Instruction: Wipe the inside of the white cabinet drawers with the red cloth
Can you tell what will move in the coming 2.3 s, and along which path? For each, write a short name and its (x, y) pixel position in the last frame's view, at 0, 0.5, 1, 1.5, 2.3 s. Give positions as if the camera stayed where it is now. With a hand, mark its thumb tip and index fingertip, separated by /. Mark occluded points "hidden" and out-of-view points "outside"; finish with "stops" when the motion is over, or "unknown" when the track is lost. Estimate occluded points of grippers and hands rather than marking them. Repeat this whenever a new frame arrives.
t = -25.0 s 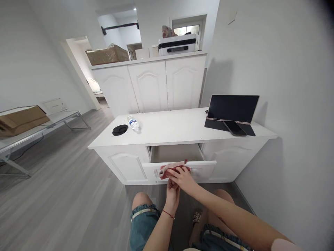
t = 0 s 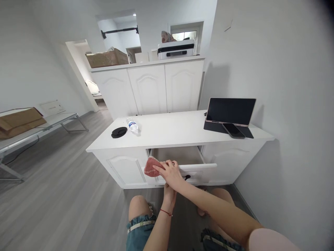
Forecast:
red cloth: (153, 167) (202, 165) (209, 174) (196, 184) hidden
right hand: (160, 172)/(152, 165) (210, 170)/(202, 164) (216, 183)/(209, 176) (194, 186)/(198, 181) unknown

